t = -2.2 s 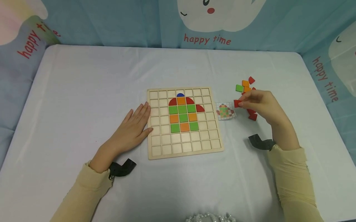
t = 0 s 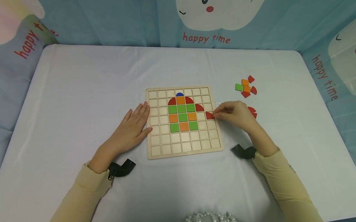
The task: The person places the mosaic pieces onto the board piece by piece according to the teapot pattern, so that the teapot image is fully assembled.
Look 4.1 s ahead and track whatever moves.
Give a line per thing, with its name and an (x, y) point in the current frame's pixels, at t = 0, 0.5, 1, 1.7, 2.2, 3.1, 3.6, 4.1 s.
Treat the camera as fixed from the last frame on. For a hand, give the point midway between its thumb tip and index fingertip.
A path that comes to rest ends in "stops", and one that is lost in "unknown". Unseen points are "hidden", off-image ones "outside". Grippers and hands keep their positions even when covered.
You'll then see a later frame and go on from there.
red quarter-circle tile: (251, 109) (251, 109) (251, 109) (250, 109) (250, 109) (250, 106) (242, 101) (225, 110)
right hand: (213, 114) (232, 105) (243, 102) (247, 108) (246, 110) (248, 106) (244, 99) (226, 108)

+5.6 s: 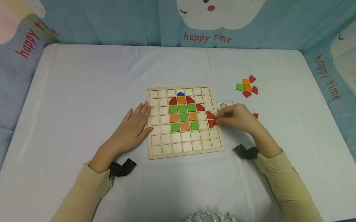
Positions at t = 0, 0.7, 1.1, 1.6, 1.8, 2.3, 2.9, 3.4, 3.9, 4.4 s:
red quarter-circle tile: (256, 115) (256, 115) (253, 116) (253, 116) (252, 116) (252, 116) (251, 115) (252, 115) (249, 109) (240, 115)
right hand: (214, 121) (246, 111) (251, 117) (251, 117) (250, 117) (250, 118) (250, 118) (250, 118) (246, 110) (237, 113)

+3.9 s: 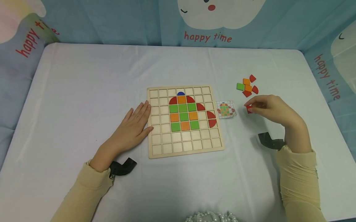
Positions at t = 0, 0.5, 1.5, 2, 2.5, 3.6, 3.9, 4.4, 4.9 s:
red quarter-circle tile: (249, 109) (241, 115) (206, 133) stops
right hand: (247, 109) (238, 113) (207, 133) (206, 133) (215, 123) (245, 80) (245, 81) (245, 82) (244, 78)

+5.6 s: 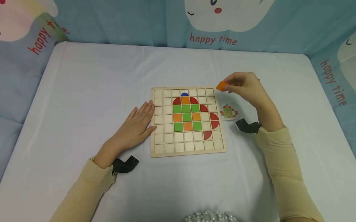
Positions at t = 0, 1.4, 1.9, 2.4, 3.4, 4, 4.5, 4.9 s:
orange square tile: (222, 86) (183, 131) (180, 136) stops
right hand: (222, 85) (182, 131) (178, 136) (177, 137) (215, 98) (233, 88) (241, 86) (244, 86)

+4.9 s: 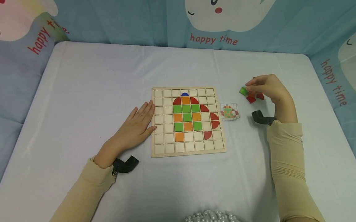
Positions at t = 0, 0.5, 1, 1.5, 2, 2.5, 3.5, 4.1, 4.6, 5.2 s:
green square tile: (244, 91) (243, 91) (243, 91) (243, 90) (235, 89) (210, 110) (189, 136) stops
right hand: (244, 86) (242, 89) (241, 90) (241, 88) (234, 87) (208, 107) (186, 134) (189, 130) (201, 115) (224, 95)

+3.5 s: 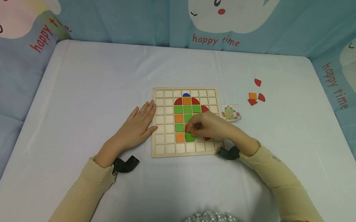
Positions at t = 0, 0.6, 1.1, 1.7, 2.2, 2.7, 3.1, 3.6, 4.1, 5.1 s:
orange square tile: (253, 96) (253, 96) (253, 96) (253, 96) (253, 96) (253, 96) (252, 96) (253, 96) (250, 92) (221, 113)
right hand: (187, 134) (190, 131) (202, 116) (225, 96) (243, 92) (256, 91) (252, 93) (253, 95) (251, 91) (221, 112)

